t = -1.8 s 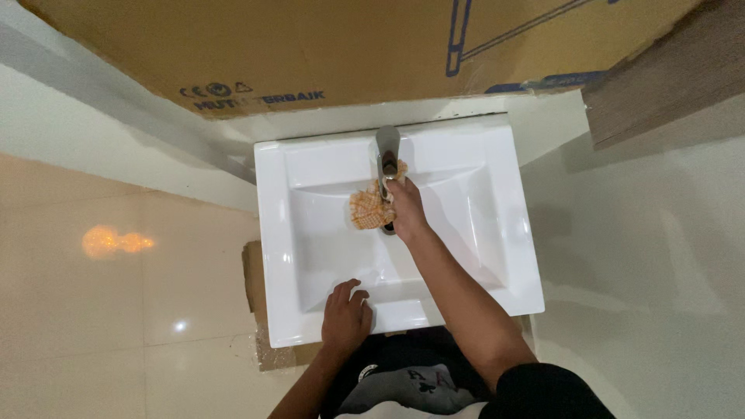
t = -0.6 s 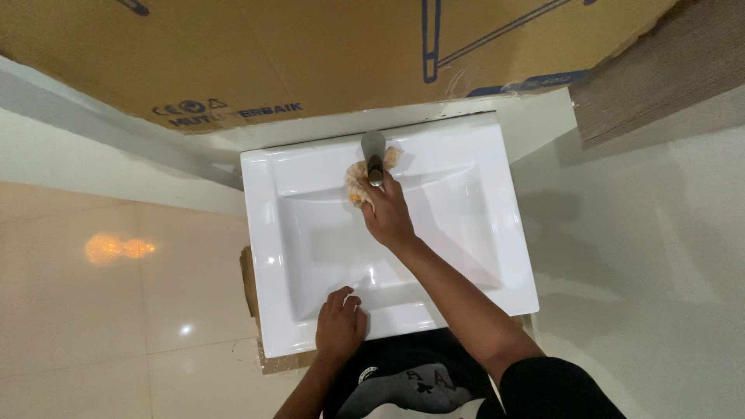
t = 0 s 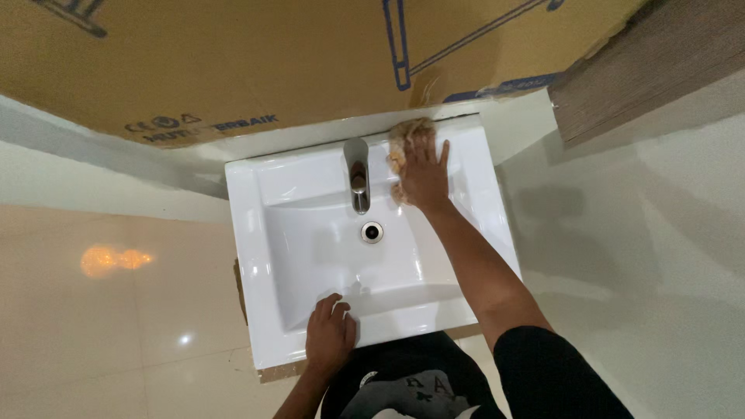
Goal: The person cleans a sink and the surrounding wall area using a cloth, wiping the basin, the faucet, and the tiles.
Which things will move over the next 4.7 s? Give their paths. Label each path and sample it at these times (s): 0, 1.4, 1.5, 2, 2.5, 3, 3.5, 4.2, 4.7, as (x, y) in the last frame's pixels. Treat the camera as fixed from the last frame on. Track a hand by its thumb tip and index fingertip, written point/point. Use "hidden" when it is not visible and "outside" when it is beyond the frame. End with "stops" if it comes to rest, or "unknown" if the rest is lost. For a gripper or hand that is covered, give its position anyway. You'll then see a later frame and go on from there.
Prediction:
orange and white checked cloth: (406, 149) (453, 157) (443, 151) (397, 154) (453, 168) (469, 172) (409, 142) (465, 154) (463, 168)
right hand: (400, 166)/(405, 138) (439, 160)/(454, 135) (425, 155)/(439, 131) (387, 177)/(388, 150) (454, 156)/(469, 131) (494, 146)/(497, 144) (403, 189)/(389, 158) (466, 156)/(474, 141) (458, 184)/(474, 152)

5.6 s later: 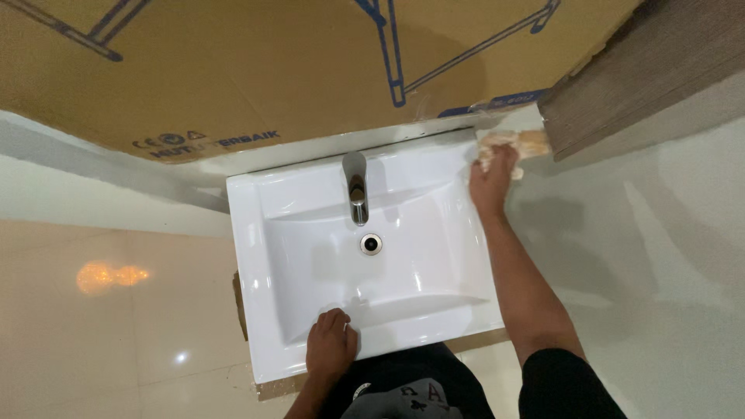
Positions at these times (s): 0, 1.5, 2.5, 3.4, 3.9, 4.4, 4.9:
orange and white checked cloth: (508, 149) (438, 269) (461, 177) (267, 186) (274, 238) (302, 318) (384, 317)
left hand: (348, 327)/(347, 322) (348, 331)/(349, 322) (346, 330)/(345, 321) (305, 339)/(303, 328) (260, 367)/(259, 357) (241, 341)/(238, 331) (316, 311)/(318, 304)
right hand: (477, 162)/(490, 147) (431, 304)/(433, 284) (428, 193)/(438, 163) (277, 214)/(271, 186) (231, 252)/(221, 233) (274, 373)/(259, 357) (384, 342)/(375, 318)

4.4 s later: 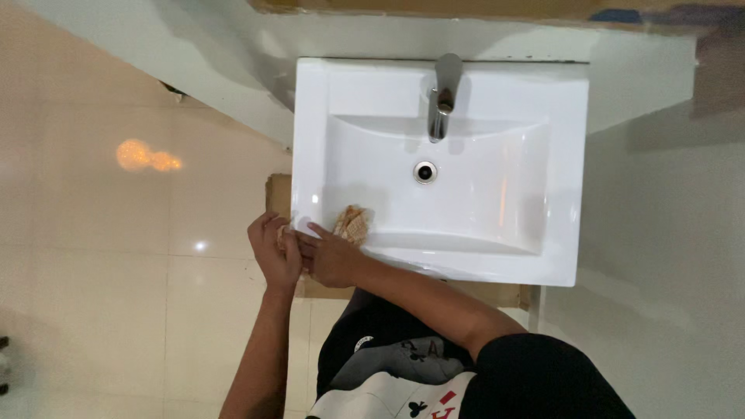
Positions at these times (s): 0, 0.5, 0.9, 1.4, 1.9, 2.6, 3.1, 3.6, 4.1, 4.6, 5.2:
orange and white checked cloth: (345, 229) (429, 247) (517, 218) (580, 178) (408, 202) (547, 203) (596, 253) (526, 227) (551, 209) (585, 163) (531, 90)
left hand: (287, 231)/(286, 221) (365, 223)/(369, 216) (388, 222)/(391, 215) (388, 226)/(394, 218) (389, 229)/(393, 218) (396, 227)/(400, 218) (401, 229)/(404, 220) stops
right hand: (309, 272)/(296, 255) (423, 271)/(419, 247) (532, 246)/(530, 228) (576, 211)/(592, 173) (432, 218)/(428, 206) (555, 230)/(571, 213) (593, 240)/(598, 239) (532, 240)/(544, 227) (542, 223)/(565, 201) (587, 171)/(601, 166) (500, 135)/(503, 126)

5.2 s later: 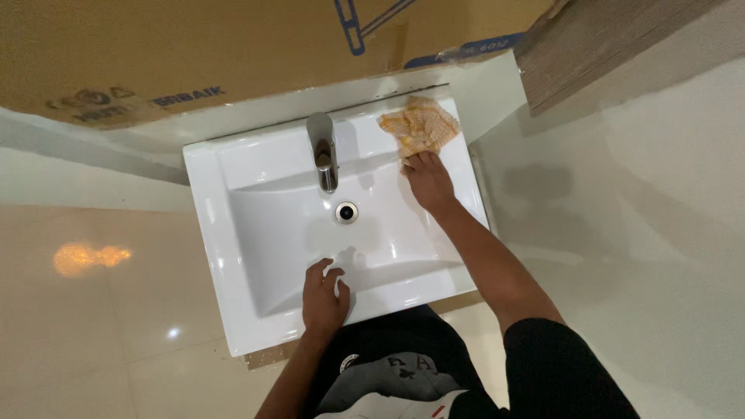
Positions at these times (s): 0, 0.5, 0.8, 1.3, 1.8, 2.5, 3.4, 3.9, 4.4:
orange and white checked cloth: (419, 128) (447, 95) (407, 106) (414, 106) (462, 194) (344, 287) (242, 277) (215, 173) (290, 146)
left hand: (341, 284)/(341, 273) (340, 281)/(340, 270) (342, 280)/(341, 270) (341, 281)/(341, 271) (342, 283)/(343, 274) (339, 294)/(338, 280) (265, 296)/(243, 268) (234, 182)/(197, 167) (316, 170)/(296, 140)
right hand: (407, 172)/(407, 163) (443, 110)/(460, 90) (393, 131)/(403, 108) (401, 126)/(415, 102) (463, 222)/(461, 195) (347, 295)/(352, 286) (311, 264)/(303, 242) (373, 258)/(362, 248) (388, 247)/(378, 241)

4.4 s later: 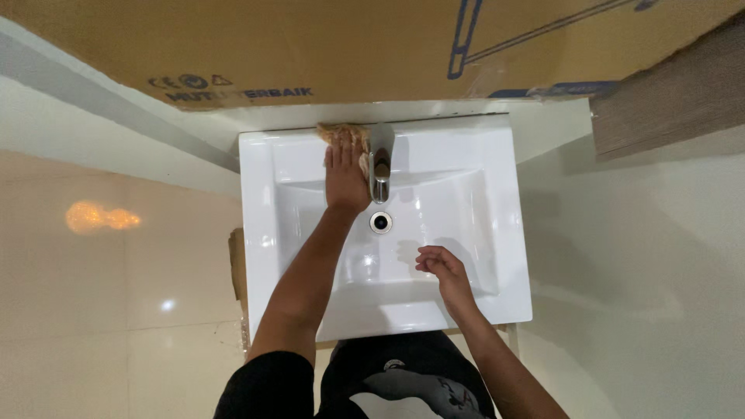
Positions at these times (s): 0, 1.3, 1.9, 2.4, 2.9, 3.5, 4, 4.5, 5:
orange and white checked cloth: (347, 142) (513, 132) (528, 294) (422, 293) (285, 264) (257, 243) (326, 299) (462, 286) (369, 292)
left hand: (368, 170)/(355, 138) (523, 160)/(525, 128) (522, 305)/(521, 291) (421, 316)/(423, 289) (284, 295)/(283, 262) (265, 271)/(248, 239) (332, 311)/(320, 287) (469, 319)/(466, 289) (372, 311)/(364, 289)
right hand: (430, 261)/(419, 253) (518, 255)/(508, 247) (563, 248)/(558, 241) (522, 241)/(516, 237) (495, 251)/(488, 248) (457, 233)/(450, 231) (470, 232)/(463, 230) (548, 279)/(544, 272) (506, 250)/(499, 246)

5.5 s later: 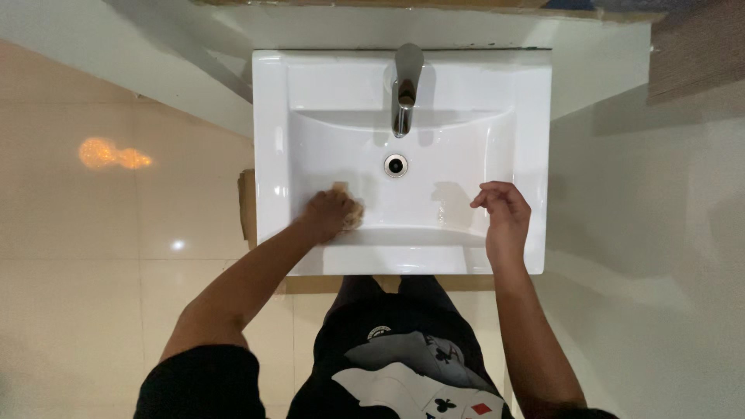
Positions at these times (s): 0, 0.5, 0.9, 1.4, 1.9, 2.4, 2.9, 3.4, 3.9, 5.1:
orange and white checked cloth: (345, 208) (468, 197) (504, 122) (499, 197) (542, 242) (489, 246) (531, 200) (541, 119) (509, 124) (347, 104)
left hand: (338, 224)/(346, 207) (453, 206)/(470, 194) (498, 146)/(498, 118) (510, 224)/(495, 198) (524, 272)/(545, 254) (472, 274)/(494, 255) (530, 227)/(542, 196) (517, 138)/(539, 101) (496, 139)/(505, 117) (362, 119)/(364, 107)
right hand: (493, 197)/(481, 192) (564, 217)/(558, 207) (598, 208)/(593, 201) (607, 206)/(604, 199) (599, 227)/(596, 216) (559, 226)/(553, 209) (560, 217)/(555, 200) (580, 224)/(571, 210) (562, 198)/(551, 186) (528, 192)/(517, 183)

